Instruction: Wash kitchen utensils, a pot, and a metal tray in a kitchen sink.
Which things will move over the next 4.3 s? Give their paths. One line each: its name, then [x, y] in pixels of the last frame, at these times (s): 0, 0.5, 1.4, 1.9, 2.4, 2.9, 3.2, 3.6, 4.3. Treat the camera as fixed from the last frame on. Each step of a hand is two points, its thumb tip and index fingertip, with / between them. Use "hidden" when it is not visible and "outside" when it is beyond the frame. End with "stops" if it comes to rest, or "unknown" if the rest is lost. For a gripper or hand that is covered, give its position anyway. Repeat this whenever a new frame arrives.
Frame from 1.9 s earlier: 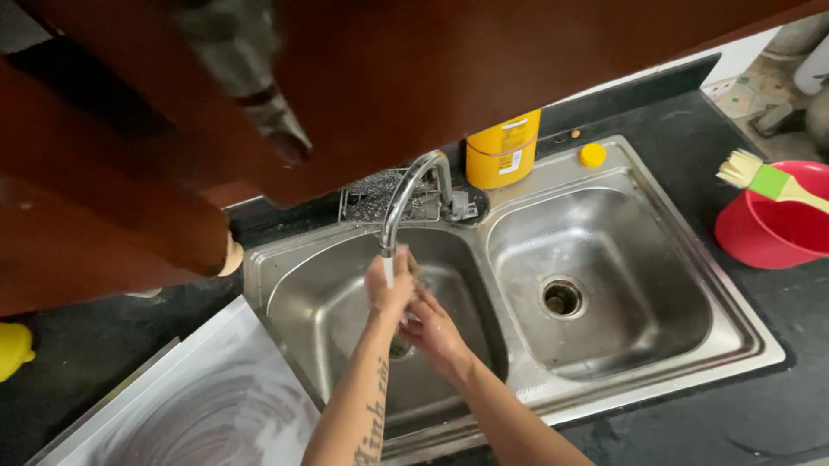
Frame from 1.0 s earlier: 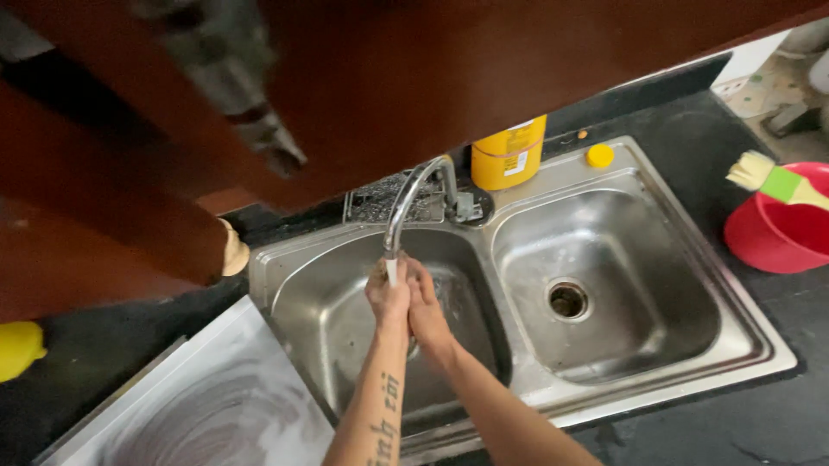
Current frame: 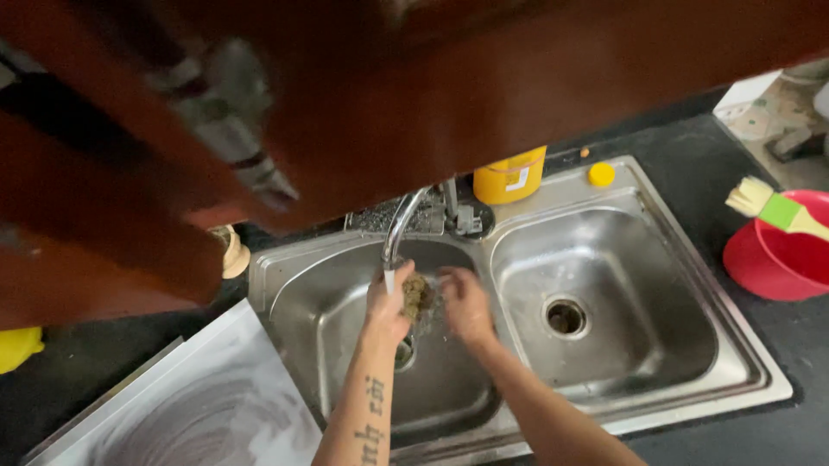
brown fibrous scrubber: [414, 296] [410, 306] [349, 249] [384, 216] [368, 211] stops
large rectangular metal tray: [207, 421] [207, 421] [207, 421] [207, 421] [207, 421] [207, 421] [207, 421] [207, 421] outside
left hand: [409, 261]/[406, 260] [409, 264]/[404, 268] [348, 253]/[342, 237] [366, 253]/[364, 235] [423, 377]/[426, 379] [425, 392]/[429, 390] [398, 365]/[402, 349] outside outside
right hand: [444, 277]/[443, 264] [475, 222]/[472, 218] [466, 303]/[458, 318] [427, 306]/[420, 310] [414, 316]/[417, 342] [512, 318]/[502, 297] [485, 218]/[482, 229] [385, 313]/[390, 322] [302, 406]/[321, 396]

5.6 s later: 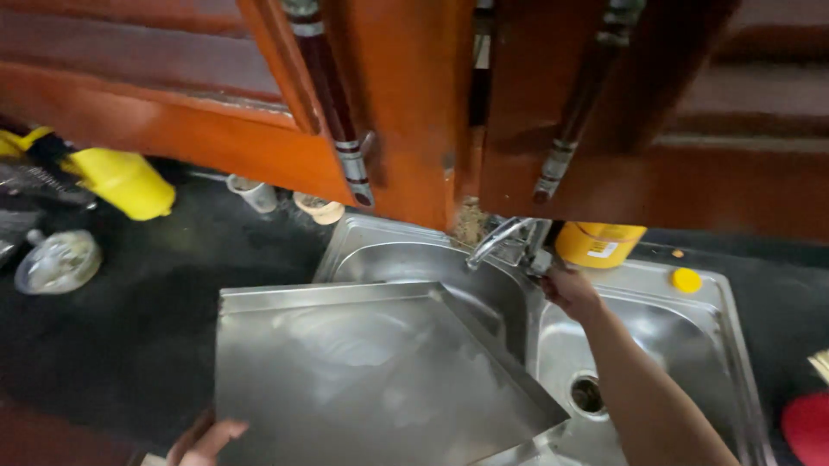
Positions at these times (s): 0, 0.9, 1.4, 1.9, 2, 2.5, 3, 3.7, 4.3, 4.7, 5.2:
large rectangular metal tray: [369, 382] [377, 387] [397, 406] [465, 443] [472, 447] [504, 453] [468, 428] [375, 406] [356, 449] outside [409, 451]
left hand: [236, 426]/[232, 423] [226, 401]/[244, 394] [229, 385]/[254, 357] [328, 374]/[331, 373] [336, 378]/[340, 374] [364, 388]/[362, 397] [343, 348]/[347, 362] [241, 361]/[255, 363] [250, 409]/[271, 417] outside [291, 386]/[293, 377]
right hand: [549, 269]/[545, 276] [518, 328]/[515, 346] [592, 412]/[569, 395] [667, 464]/[640, 457] outside/[644, 463] outside outside [546, 401]/[533, 400] [584, 465]/[509, 437] outside outside

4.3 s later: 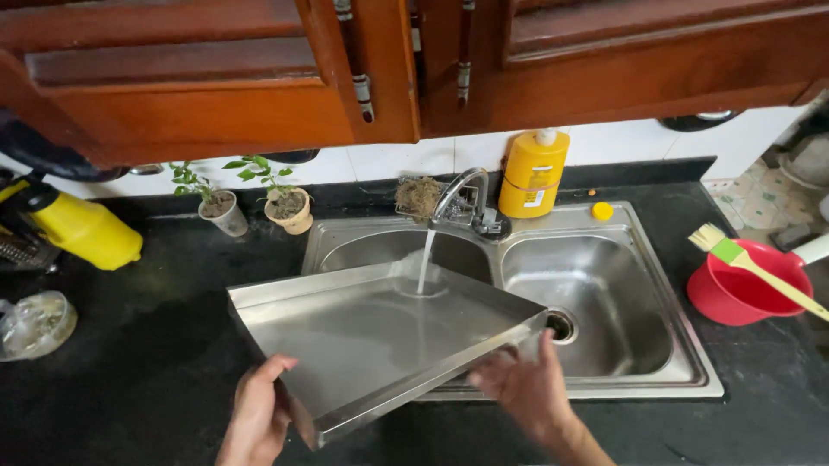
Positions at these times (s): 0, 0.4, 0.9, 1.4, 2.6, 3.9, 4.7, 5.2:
large rectangular metal tray: [382, 339] [397, 364] [427, 363] [389, 368] [470, 378] [441, 378] [356, 355] [448, 356]
left hand: [283, 361]/[301, 368] [328, 408]/[336, 417] [306, 355]/[304, 356] [275, 366]/[277, 372] [328, 408]/[337, 411] [316, 351]/[321, 352] [208, 332]/[220, 356] [276, 360]/[288, 372]
right hand: [548, 332]/[493, 337] [479, 361]/[478, 367] [537, 390]/[531, 390] [513, 329]/[500, 349] [597, 351]/[581, 358] [569, 441]/[565, 398] [518, 375]/[486, 354] [597, 370]/[586, 338]

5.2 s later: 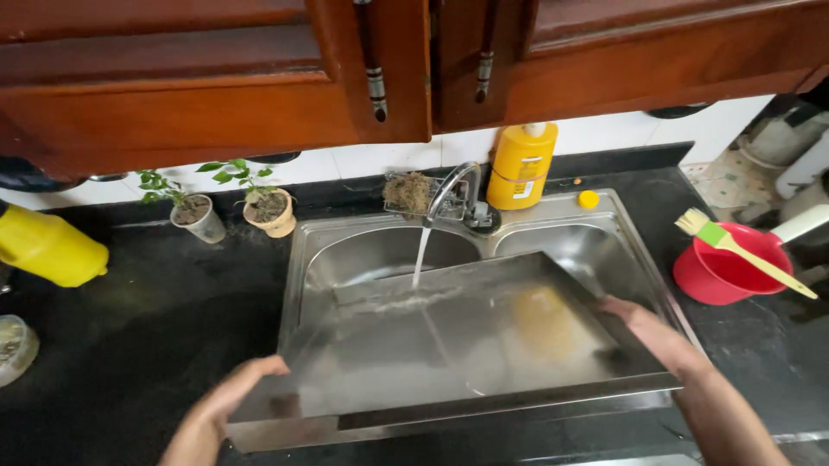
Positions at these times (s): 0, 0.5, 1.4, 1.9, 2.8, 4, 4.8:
large rectangular metal tray: [453, 347] [519, 351] [364, 363] [405, 367] [422, 343] [355, 337] [392, 307]
left hand: [275, 364]/[288, 376] [343, 382]/[346, 392] [208, 366]/[224, 371] [252, 410]/[258, 407] [298, 362]/[298, 370] [218, 373]/[238, 376] [287, 305]/[300, 325]
right hand: [601, 350]/[588, 320] [674, 308]/[647, 311] [538, 381]/[514, 363] [539, 346]/[544, 373] [549, 351]/[541, 369] [482, 223]/[477, 227] [485, 243]/[480, 252]

